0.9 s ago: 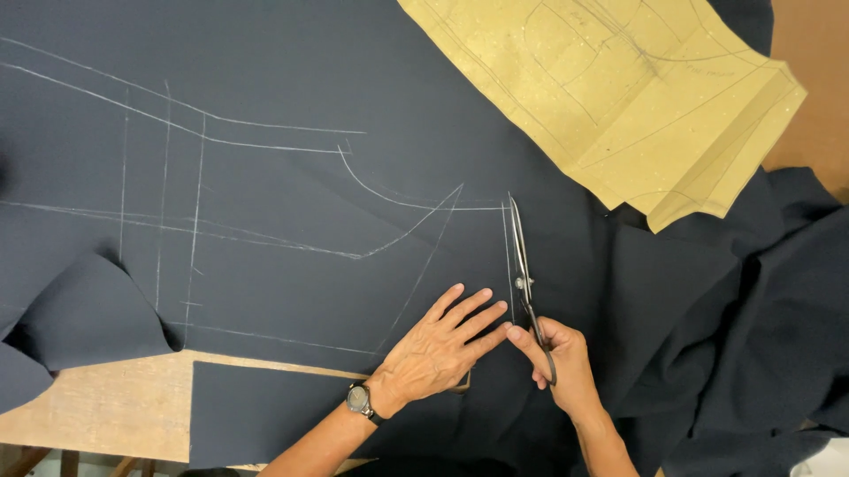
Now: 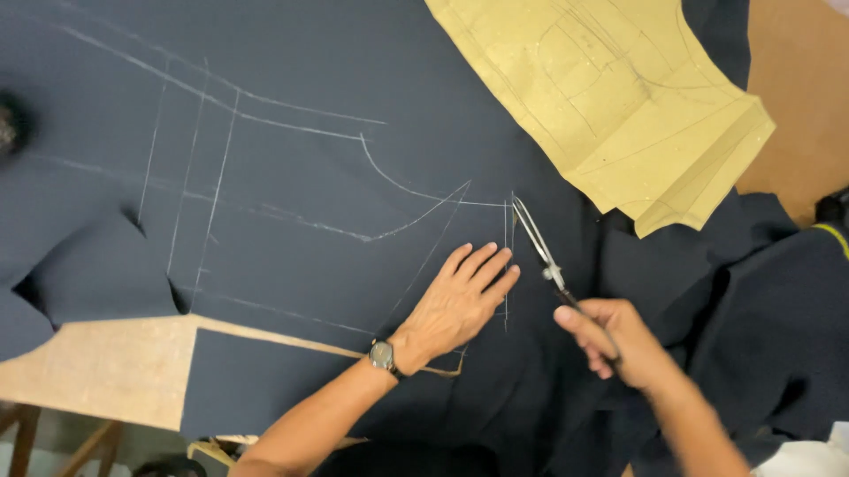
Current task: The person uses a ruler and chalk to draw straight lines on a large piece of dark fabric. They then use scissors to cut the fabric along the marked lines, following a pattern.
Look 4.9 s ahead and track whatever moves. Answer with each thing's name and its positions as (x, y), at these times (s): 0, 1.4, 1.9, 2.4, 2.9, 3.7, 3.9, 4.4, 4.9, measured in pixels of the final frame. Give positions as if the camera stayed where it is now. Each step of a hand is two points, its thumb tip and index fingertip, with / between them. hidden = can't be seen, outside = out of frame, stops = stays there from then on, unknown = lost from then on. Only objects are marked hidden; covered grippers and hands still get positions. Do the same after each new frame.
metal tailor's scissors with black handles: (556, 278) (589, 207) (589, 208) (579, 210) (565, 209) (560, 211) stops
left hand: (492, 288)/(515, 270) (491, 292)/(509, 264) (492, 292)/(509, 264) (491, 288)/(508, 264) (491, 288)/(510, 266) (488, 289)/(509, 266) (486, 290)/(509, 267) (510, 329)/(528, 313) (417, 261)/(421, 239)
right hand: (559, 313)/(586, 343) (626, 245)/(669, 214) (625, 246)/(667, 209) (612, 244)/(652, 219) (599, 245)/(638, 217) (592, 247)/(633, 220) (588, 246)/(628, 220) stops

